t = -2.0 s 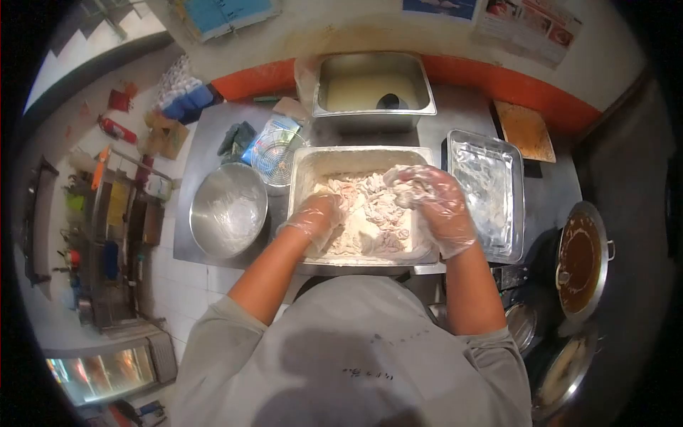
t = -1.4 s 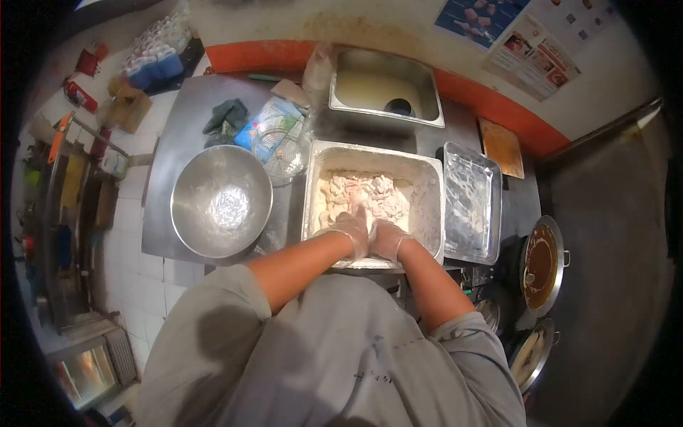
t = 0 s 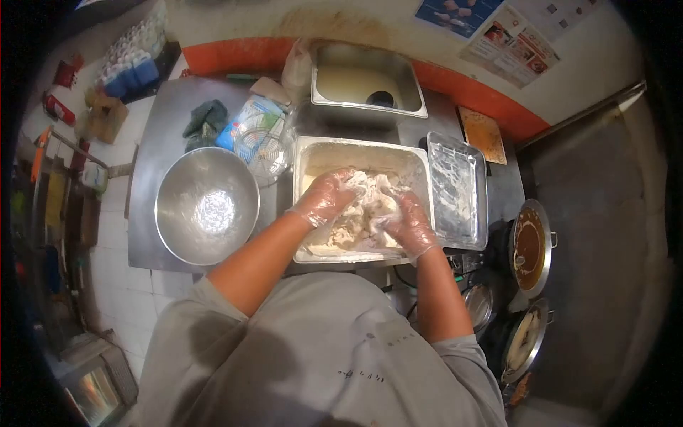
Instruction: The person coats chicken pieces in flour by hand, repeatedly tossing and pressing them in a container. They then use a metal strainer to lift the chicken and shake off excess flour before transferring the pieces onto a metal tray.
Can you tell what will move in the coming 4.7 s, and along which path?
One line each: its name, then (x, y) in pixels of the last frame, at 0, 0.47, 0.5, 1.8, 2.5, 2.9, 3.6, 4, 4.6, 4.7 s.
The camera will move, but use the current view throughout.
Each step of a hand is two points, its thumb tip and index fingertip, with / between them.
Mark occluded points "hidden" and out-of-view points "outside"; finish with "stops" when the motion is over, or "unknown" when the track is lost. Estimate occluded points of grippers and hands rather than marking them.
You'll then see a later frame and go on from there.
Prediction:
batch of floured chicken pieces: (369, 201) (363, 203) (363, 203) (365, 203) (376, 188) (368, 195) (375, 196) (371, 214) (341, 195) (341, 195)
left hand: (354, 190)/(357, 174) (354, 190)/(352, 180) (355, 189)/(352, 178) (335, 187)/(332, 189) (367, 181)/(371, 178) (356, 150)/(363, 155) (371, 155)/(366, 146) (361, 207)/(338, 200) (378, 240)/(374, 231) (379, 240)/(377, 232)
right hand: (386, 217)/(387, 195) (390, 213)/(394, 202) (390, 214)/(394, 203) (412, 211)/(415, 205) (378, 205)/(379, 192) (380, 220)/(383, 207) (378, 210)/(381, 203) (423, 193)/(411, 177) (419, 145)/(422, 122) (424, 136)/(416, 113)

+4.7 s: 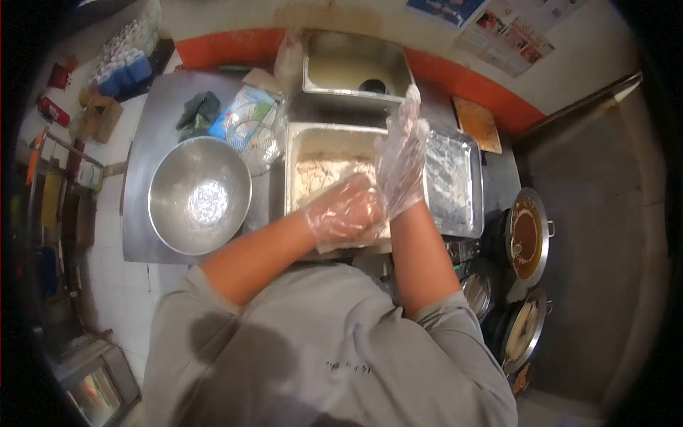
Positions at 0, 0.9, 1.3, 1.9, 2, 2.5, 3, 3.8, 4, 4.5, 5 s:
batch of floured chicken pieces: (331, 178) (353, 193) (354, 174) (359, 174) (356, 171) (349, 181) (366, 177) (368, 181) (372, 176) (376, 176) (383, 172)
left hand: (372, 224)/(370, 215) (344, 206)/(333, 173) (331, 175)/(323, 166) (342, 178)/(330, 168) (346, 175)/(339, 159) (359, 228)/(336, 186) (352, 193)/(353, 160) (349, 177)/(347, 167) (371, 183)/(369, 171) (365, 192)/(375, 183) (381, 187)/(384, 171)
right hand: (413, 115)/(407, 95) (353, 217)/(362, 190) (379, 181)/(381, 167) (381, 191)/(384, 180) (374, 190)/(375, 173) (366, 229)/(363, 218) (375, 205)/(375, 190) (389, 198)/(392, 189) (383, 191)/(382, 180) (392, 182)/(394, 175) (402, 180)/(396, 171)

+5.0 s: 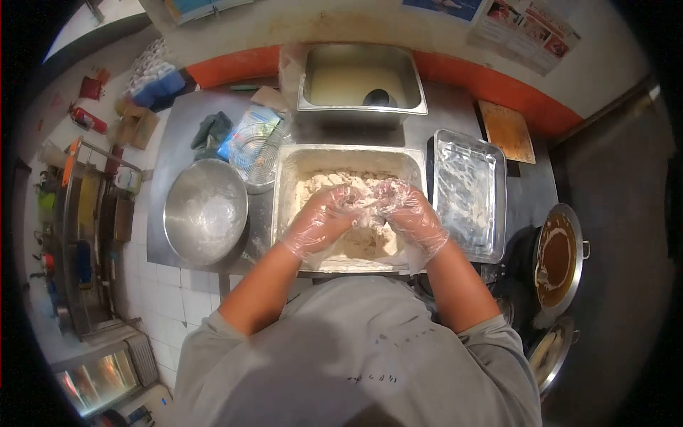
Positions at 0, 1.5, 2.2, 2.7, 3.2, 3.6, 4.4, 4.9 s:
batch of floured chicken pieces: (365, 197) (345, 200) (347, 192) (352, 192) (351, 199) (353, 181) (354, 204) (353, 191)
left hand: (357, 215)/(363, 197) (349, 250)/(328, 205) (337, 217)/(322, 172) (329, 207)/(318, 178) (346, 228)/(333, 185) (352, 194)/(320, 170) (331, 247)/(326, 200) (332, 203)/(312, 170)
right hand: (381, 208)/(377, 197) (362, 254)/(367, 233) (359, 222)/(366, 203) (376, 218)/(380, 202) (345, 229)/(354, 205) (351, 205)/(365, 181) (364, 255)/(369, 241) (366, 214)/(381, 208)

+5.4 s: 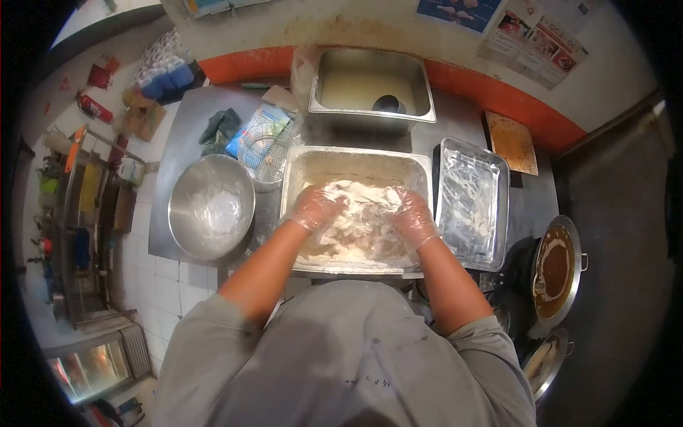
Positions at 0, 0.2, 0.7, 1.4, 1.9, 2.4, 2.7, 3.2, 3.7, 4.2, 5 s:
batch of floured chicken pieces: (362, 206) (359, 201) (355, 204) (356, 196) (358, 208) (358, 199) (349, 188) (354, 202) (354, 208) (360, 199) (373, 213)
left hand: (344, 203)/(334, 185) (334, 210)/(333, 184) (344, 241)/(333, 203) (351, 196)/(342, 186) (333, 240)/(327, 186) (343, 196)/(334, 189) (352, 200)/(335, 177) (340, 214)/(338, 178) (358, 226)/(345, 194) (337, 216)/(345, 194) (365, 201)/(351, 196)
right hand: (381, 216)/(386, 192) (371, 214)/(376, 195) (355, 252)/(362, 222) (366, 217)/(379, 198) (378, 256)/(377, 240) (382, 226)/(386, 217) (344, 221)/(360, 198) (368, 213)/(376, 195) (357, 237)/(361, 221) (370, 213)/(372, 193) (394, 225)/(391, 215)

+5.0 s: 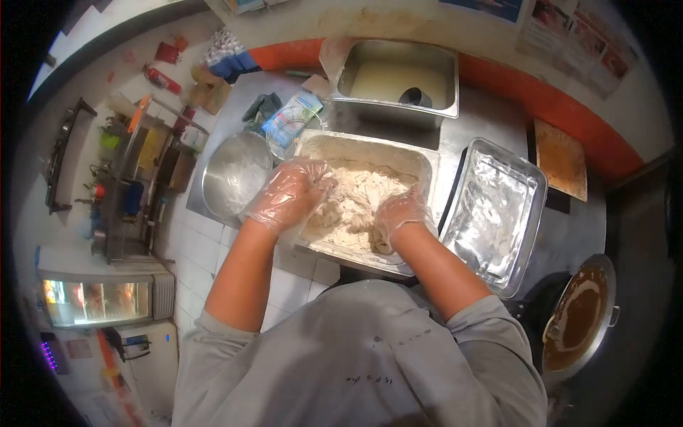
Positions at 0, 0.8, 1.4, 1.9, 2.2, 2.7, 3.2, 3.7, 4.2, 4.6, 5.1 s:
metal wire strainer: (286, 135) (286, 135) (286, 135) (297, 134) (287, 127) (237, 82) (385, 200) (370, 194) (362, 194) (374, 175) (365, 190)
batch of floured chicken pieces: (357, 200) (335, 184) (343, 197) (330, 193) (331, 195) (343, 200) (360, 205) (350, 185) (378, 197) (386, 181) (377, 192)
left hand: (333, 182)/(324, 176) (317, 150)/(319, 136) (321, 214)/(331, 195) (326, 226)/(346, 209) (326, 226)/(348, 206) (326, 220)/(346, 189) (364, 212)/(378, 198) (324, 197)/(345, 177) (286, 190)/(298, 154) (329, 216)/(338, 184) (306, 178)/(322, 155)
right hand: (389, 218)/(391, 208) (346, 212)/(356, 187) (364, 193)/(365, 179) (328, 131)/(333, 131) (316, 120)/(324, 120) (286, 71)/(287, 66) (420, 244)/(437, 228) (406, 220)/(415, 221) (387, 223)/(400, 222) (399, 206)/(411, 205) (392, 217)/(404, 215)

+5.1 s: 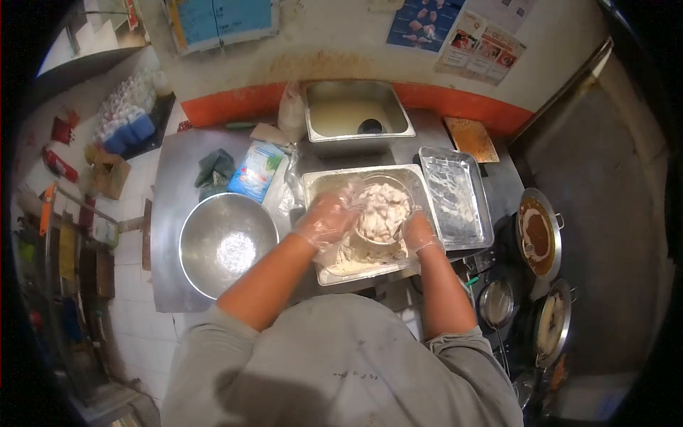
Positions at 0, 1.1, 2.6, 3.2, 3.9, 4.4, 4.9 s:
metal wire strainer: (381, 210) (380, 215) (480, 202) (465, 202) (477, 208) (445, 188) (374, 224)
batch of floured chicken pieces: (381, 211) (382, 220) (462, 217) stops
batch of floured chicken pieces: (347, 256) (347, 256) (347, 256) (369, 227) (365, 242) (369, 242) (380, 208)
left hand: (364, 209)/(362, 187) (339, 214)/(333, 188) (377, 245)/(339, 215) (395, 236)/(376, 194) (388, 251)/(403, 247) (387, 243)/(391, 233) (374, 232)/(395, 198)
right hand: (404, 224)/(409, 220) (409, 222)/(409, 213) (490, 227)/(492, 221) (476, 232)/(480, 221) (486, 233)/(492, 226) (468, 208)/(473, 194) (402, 223)/(402, 214)

